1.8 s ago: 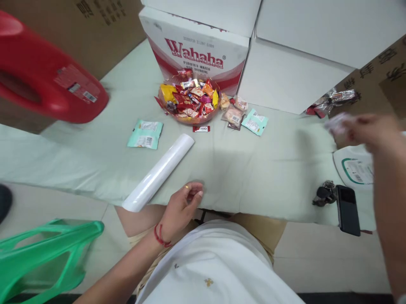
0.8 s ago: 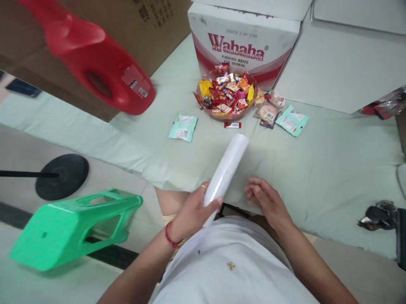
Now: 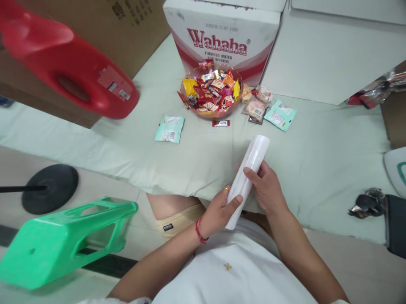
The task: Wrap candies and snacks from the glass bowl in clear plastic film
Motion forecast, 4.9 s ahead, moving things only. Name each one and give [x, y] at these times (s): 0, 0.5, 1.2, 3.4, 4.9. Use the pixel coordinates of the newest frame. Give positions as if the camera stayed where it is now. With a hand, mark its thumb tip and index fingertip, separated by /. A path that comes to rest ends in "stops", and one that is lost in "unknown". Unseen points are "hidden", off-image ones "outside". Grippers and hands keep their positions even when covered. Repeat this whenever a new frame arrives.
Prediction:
roll of clear plastic film: [246, 181] [246, 184] [248, 179] [238, 173] [242, 188]
left hand: [244, 195]/[239, 197] [233, 188]/[244, 197] [231, 184]/[243, 192] [224, 184]/[238, 191] [224, 195]/[234, 201]
right hand: [244, 167]/[248, 162] [258, 172]/[249, 164] [253, 176]/[244, 176] [248, 204]/[241, 177] [246, 179]/[245, 168]

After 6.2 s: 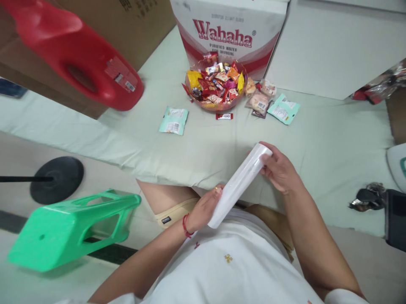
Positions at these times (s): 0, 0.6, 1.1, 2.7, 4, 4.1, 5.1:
roll of clear plastic film: [239, 185] [233, 186] [235, 175] [233, 163] [231, 158] [231, 158] [232, 166]
sheet of clear plastic film: hidden hidden hidden [245, 168] [243, 163] [244, 163] [259, 176]
left hand: [222, 187]/[228, 198] [216, 188]/[223, 199] [220, 184]/[229, 187] [228, 170]/[234, 177] [239, 149]/[241, 135] [238, 151]/[239, 135] [241, 163]/[231, 155]
right hand: [266, 153]/[258, 145] [265, 152]/[255, 147] [253, 149]/[254, 160] [250, 144]/[250, 152] [244, 151]/[244, 159] [246, 151]/[245, 159] [274, 166]/[273, 173]

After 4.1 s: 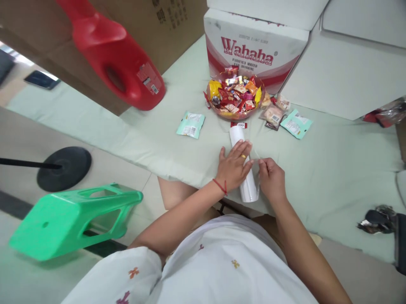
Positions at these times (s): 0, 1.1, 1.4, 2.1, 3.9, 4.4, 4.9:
roll of clear plastic film: [244, 165] [245, 173] [244, 174] [243, 174] [235, 171] stops
sheet of clear plastic film: [256, 171] [270, 185] [272, 186] [271, 183] [276, 182] [283, 181] [280, 184]
left hand: [252, 159]/[253, 144] [254, 170]/[244, 162] [250, 175]/[239, 160] [244, 171]/[238, 156] [240, 158]/[240, 139] [252, 145]/[251, 131] [250, 142]/[251, 133]
right hand: [260, 160]/[257, 167] [287, 177]/[284, 184] [295, 182]/[291, 189] [280, 155]/[283, 163] [315, 170]/[313, 175] [326, 171]/[327, 174] [268, 151]/[268, 150]

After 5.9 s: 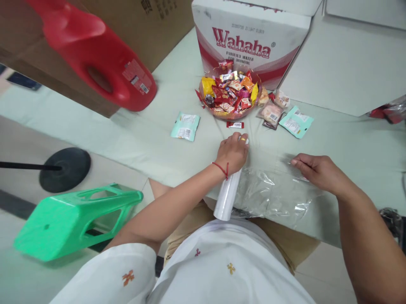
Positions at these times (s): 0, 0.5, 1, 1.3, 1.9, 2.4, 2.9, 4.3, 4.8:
roll of clear plastic film: [230, 180] [236, 178] [200, 163] [200, 159] stops
sheet of clear plastic film: [278, 189] [291, 195] [307, 201] [290, 189] [272, 171] [268, 165] [269, 167] stops
left hand: [246, 145]/[248, 137] [241, 146]/[239, 136] [214, 135]/[213, 128] [248, 134]/[245, 127] [264, 139]/[260, 142] [257, 132]/[256, 120] [264, 155]/[262, 140] stops

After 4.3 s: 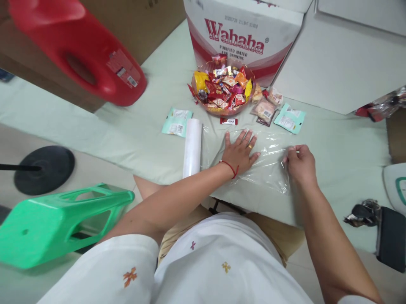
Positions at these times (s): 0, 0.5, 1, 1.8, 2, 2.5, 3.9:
right hand: [286, 146]/[291, 150] [292, 165]/[293, 165] [233, 193]/[236, 184] [225, 194]/[225, 195] [234, 187]/[235, 182] [230, 196]/[226, 196] [291, 146]/[287, 143]

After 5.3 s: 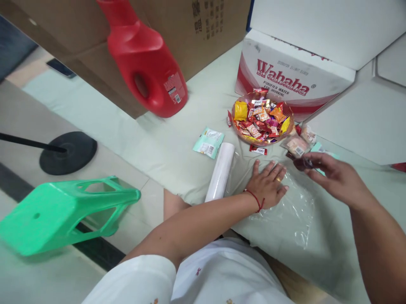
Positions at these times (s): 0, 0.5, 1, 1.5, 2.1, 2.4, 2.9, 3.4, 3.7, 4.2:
dark brown wrapped candy: [303, 164] [288, 183] stops
pink wrapped candy: [273, 131] [273, 131] [264, 122] [254, 111] [265, 106] [295, 182] [279, 188] [281, 187] stops
left hand: [287, 187]/[286, 170] [284, 195]/[284, 165] [284, 195]/[285, 171] [285, 195]/[285, 172] [284, 194]/[284, 173] [280, 189]/[288, 170] [270, 185]/[282, 162] [271, 176]/[284, 160] [271, 174]/[283, 163] [272, 161]/[278, 154]
right hand: [305, 159]/[302, 148] [294, 193]/[286, 180] [275, 122]/[275, 122] [255, 116]/[257, 111] [256, 115]/[264, 113] [293, 187]/[287, 182] [278, 190]/[279, 190] [282, 193]/[278, 181] [283, 190]/[277, 184] [312, 171]/[311, 174]

